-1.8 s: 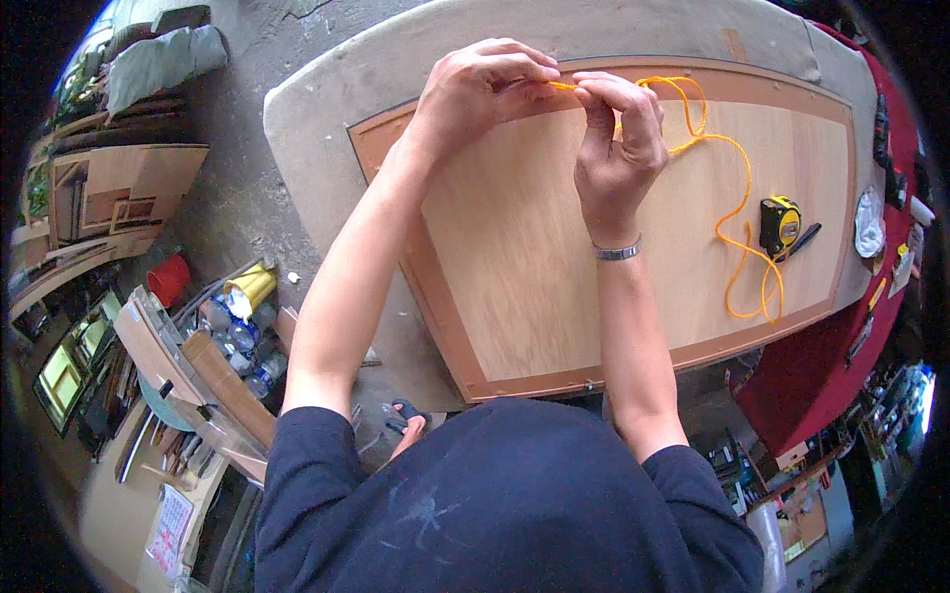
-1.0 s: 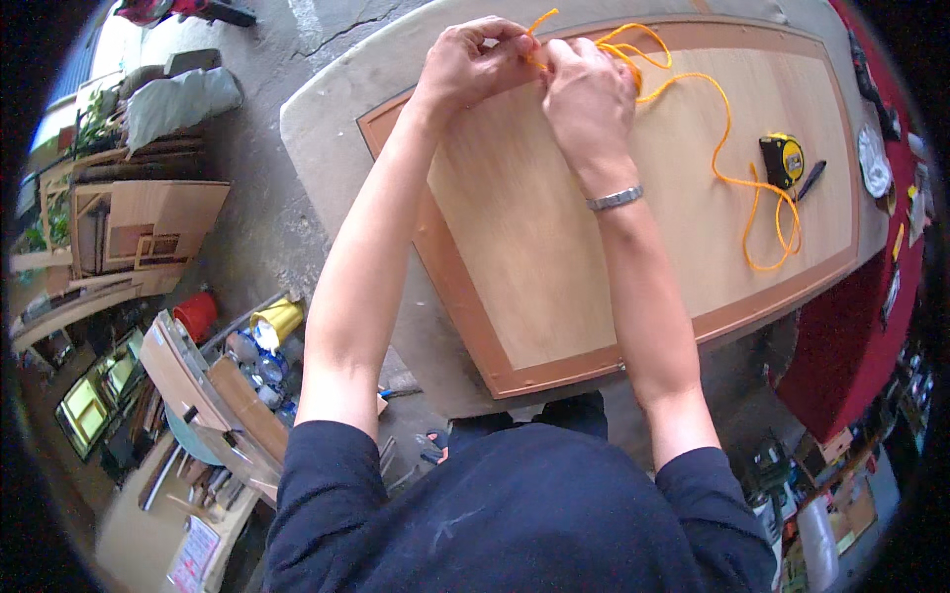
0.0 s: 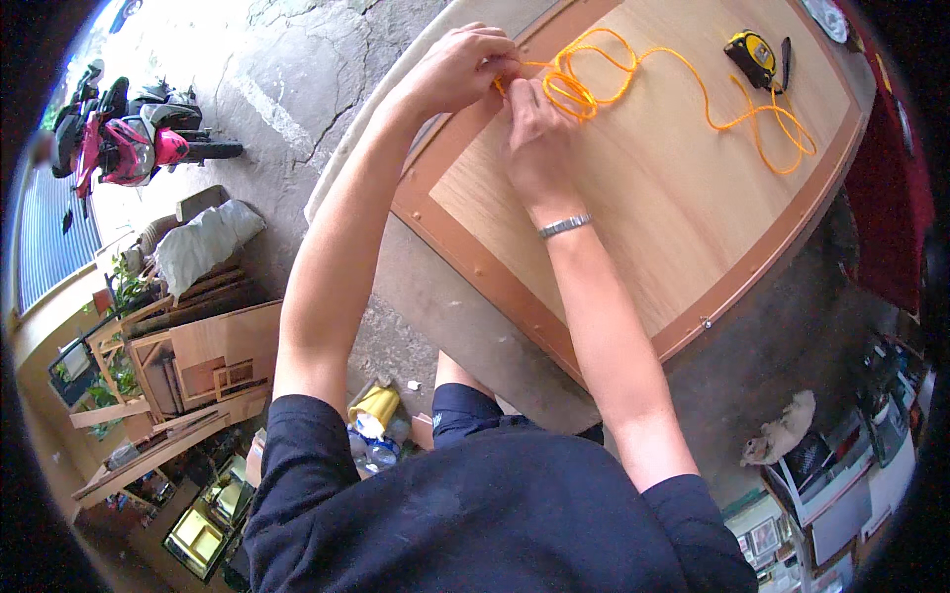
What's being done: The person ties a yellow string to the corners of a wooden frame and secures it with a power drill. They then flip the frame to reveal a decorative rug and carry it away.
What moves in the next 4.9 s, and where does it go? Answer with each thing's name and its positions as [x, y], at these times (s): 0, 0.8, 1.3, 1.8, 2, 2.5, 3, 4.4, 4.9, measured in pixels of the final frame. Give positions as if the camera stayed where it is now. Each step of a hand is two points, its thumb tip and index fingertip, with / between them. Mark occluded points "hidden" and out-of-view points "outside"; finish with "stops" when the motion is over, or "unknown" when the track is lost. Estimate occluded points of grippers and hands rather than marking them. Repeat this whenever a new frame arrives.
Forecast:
yellow string: [601, 77] [621, 82] [624, 66] [617, 63] [616, 65] [614, 72] [613, 72] [614, 85] [600, 84]
left hand: [510, 65]/[514, 59] [520, 88]/[522, 84] [524, 94]/[517, 93] [522, 95]/[512, 91] [519, 95]/[513, 92] [520, 92]/[509, 92] [501, 91]/[494, 96] [519, 99]/[521, 98] [523, 104]/[519, 99]
right hand: [520, 102]/[515, 96] [534, 91]/[536, 85] [529, 80]/[543, 92] [534, 89]/[538, 91] [527, 98]/[537, 98] [527, 100]/[532, 100] [525, 95]/[527, 98] [544, 97]/[546, 97] [536, 93]/[542, 97]

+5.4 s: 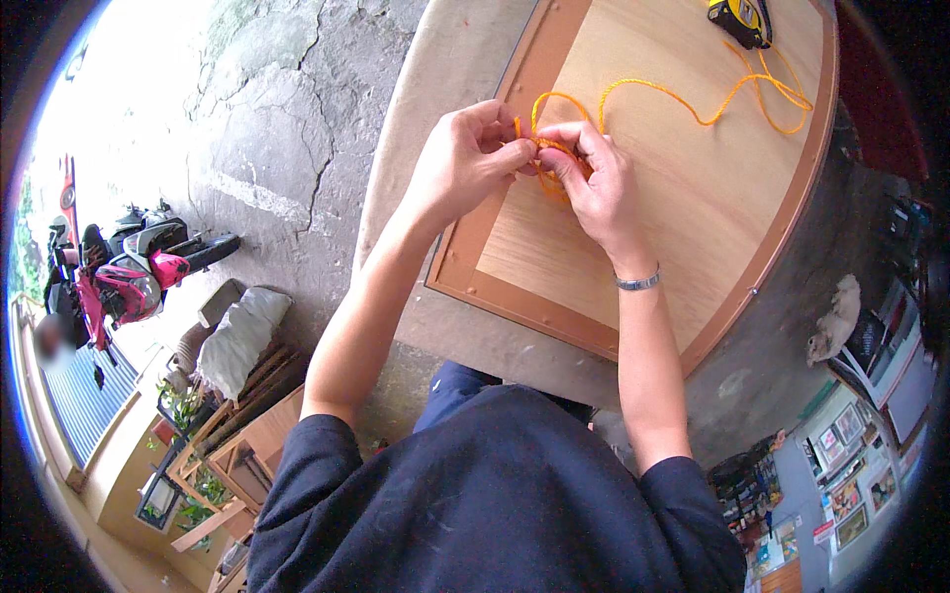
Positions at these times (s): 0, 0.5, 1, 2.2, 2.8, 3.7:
yellow string: [601, 107] [597, 105] [602, 110] [605, 125] [633, 217] [649, 332]
left hand: [536, 145]/[528, 142] [534, 158]/[523, 144] [527, 164]/[522, 160] [531, 163]/[531, 154] [478, 108]/[496, 105] [569, 313]/[568, 284]
right hand: [547, 142]/[550, 147] [546, 161]/[550, 155] [546, 159]/[548, 154] [568, 197]/[564, 187] [691, 242]/[686, 204] [788, 363]/[786, 360]

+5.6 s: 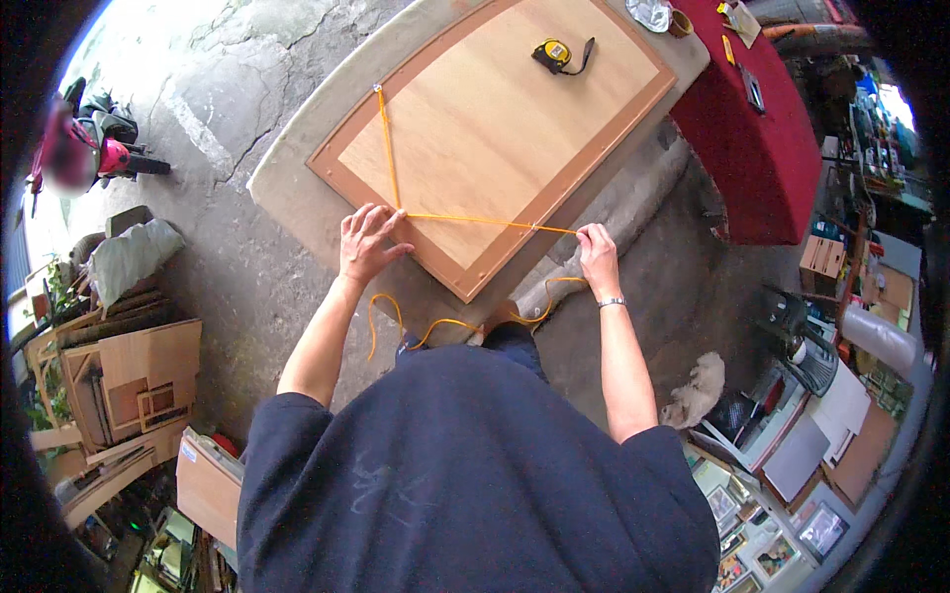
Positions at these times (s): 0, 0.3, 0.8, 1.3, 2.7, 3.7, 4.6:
yellow string: [463, 221] [472, 210] [584, 190] [563, 169] [576, 59] [551, 86] [570, 57]
yellow utility knife: [729, 50] [729, 50] [729, 50] [729, 50] [690, 18] [626, 53] [655, 70]
left hand: [410, 248]/[403, 211] [425, 227]/[410, 195] [631, 185]/[628, 204] [628, 167]/[625, 187] [606, 43]/[607, 57] [620, 69]/[618, 97] [724, 85]/[719, 75]
right hand: [582, 233]/[584, 234] [578, 225]/[580, 225] [652, 199]/[652, 192] [642, 180]/[640, 171] [686, 30]/[680, 28] [623, 70]/[628, 55] [655, 69]/[644, 75]

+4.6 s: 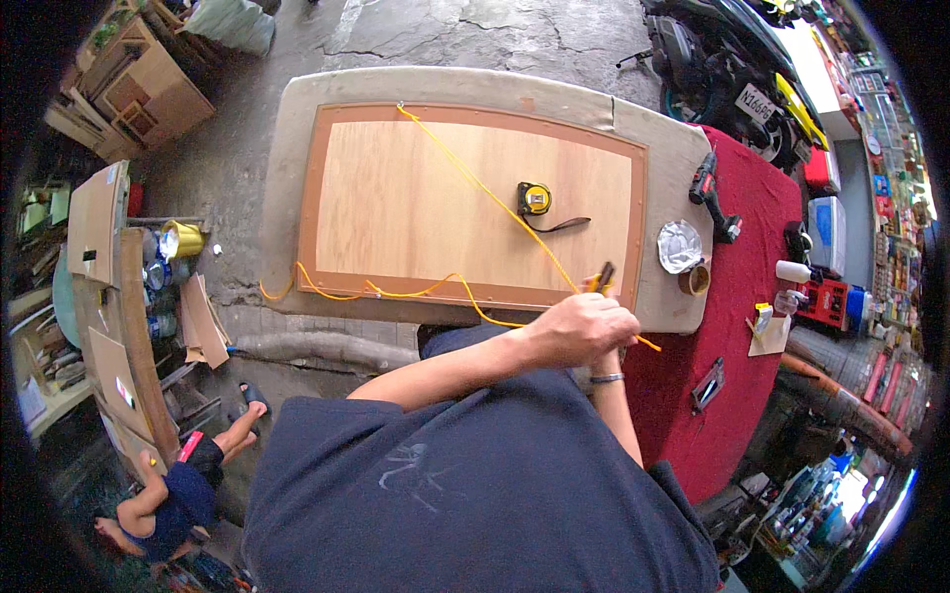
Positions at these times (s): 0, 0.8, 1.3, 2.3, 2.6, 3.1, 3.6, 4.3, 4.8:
yellow string: [497, 200] [375, 172] [365, 201] [424, 211] [425, 215] [430, 213] [417, 225] [394, 217] [402, 207]
yellow string: [408, 294] [830, 325] [789, 306] [675, 306] stops
yellow utility knife: [600, 283] [790, 402] [758, 302] [744, 274] stops
black tape dispenser: [799, 242] [799, 242] [799, 242] [784, 240] [800, 239] [742, 209] [674, 196] [662, 196] [662, 196]
left hand: [619, 343]/[623, 330] [382, 238]/[341, 224] [387, 275]/[368, 288] [459, 318]/[457, 332] [458, 329]/[469, 338] [475, 308]/[483, 319] [442, 343]/[449, 348] [388, 304]/[380, 301] [396, 285]/[391, 277]
right hand: [605, 284]/[592, 280] [809, 391]/[801, 380] [753, 294]/[753, 303] [795, 229]/[795, 224] [803, 234]/[816, 224] [756, 193]/[757, 175] [674, 156]/[690, 153] [423, 279]/[418, 277] [412, 263]/[412, 261]

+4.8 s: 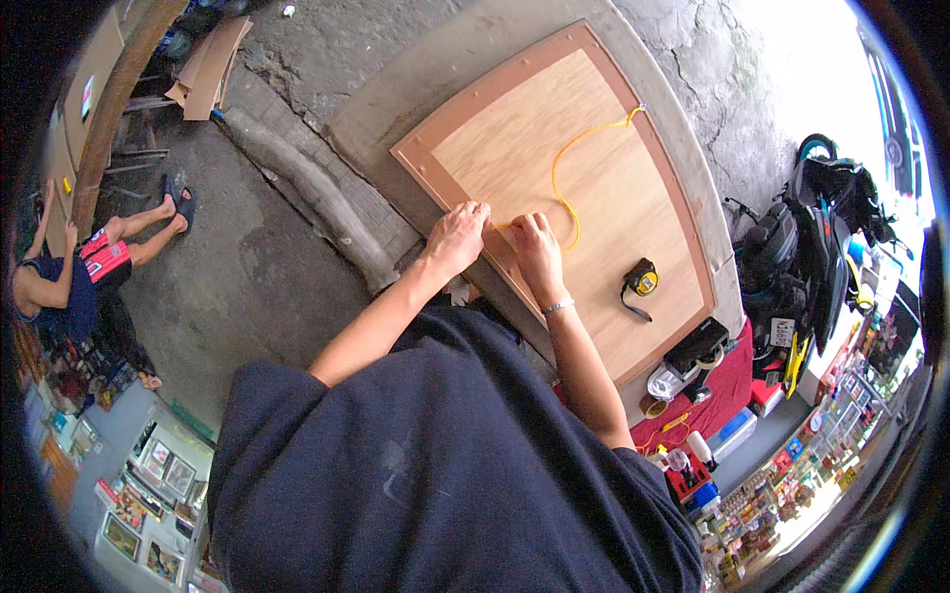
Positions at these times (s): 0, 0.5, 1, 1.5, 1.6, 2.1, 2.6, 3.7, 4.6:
yellow string: [555, 175] [542, 162] [527, 147] [545, 174] [545, 153] [518, 101] [514, 95] [526, 138] [585, 170]
left hand: [479, 227]/[483, 217] [475, 233]/[475, 218] [456, 245]/[451, 231] [471, 239]/[472, 230] [470, 237]/[469, 229] [478, 231]/[471, 228] [482, 227]/[469, 226] [470, 224]/[461, 221] [475, 227]/[462, 226]
right hand: [516, 228]/[515, 225] [487, 233]/[496, 226] [468, 247]/[467, 239] [560, 168]/[558, 161] [534, 156]/[537, 150] [515, 118]/[517, 98] [509, 113]/[511, 94] [484, 231]/[490, 224] [479, 227]/[486, 226]

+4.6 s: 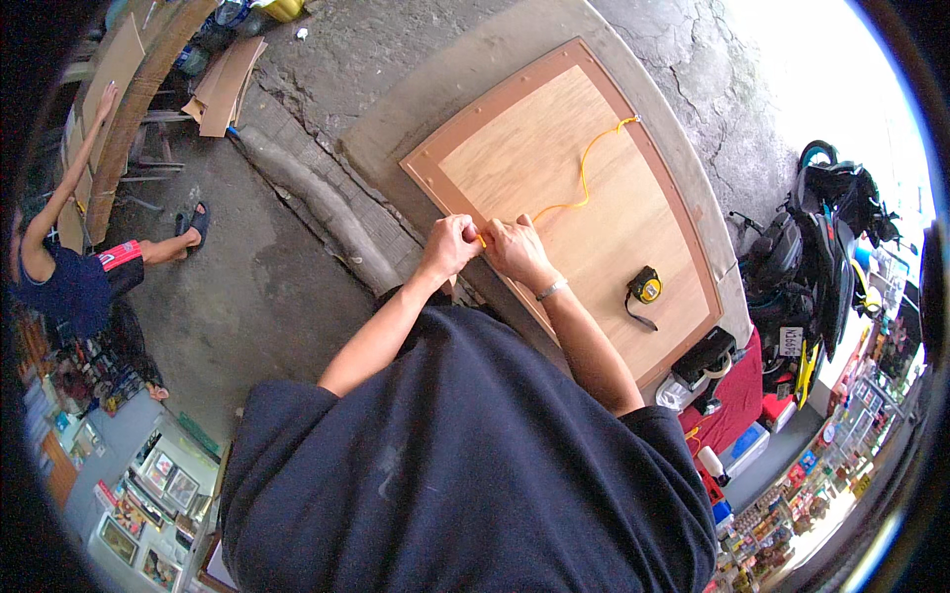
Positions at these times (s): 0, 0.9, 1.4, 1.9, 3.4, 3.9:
left hand: [480, 239]/[468, 237] [479, 246]/[468, 249] [494, 243]/[485, 224] [489, 243]/[479, 238] [488, 232]/[491, 230] [489, 234]/[487, 231]
right hand: [484, 239]/[491, 238] [488, 241]/[492, 238] [496, 229]/[496, 229] [506, 223]/[502, 223] [500, 240]/[499, 232] [495, 238]/[499, 230]

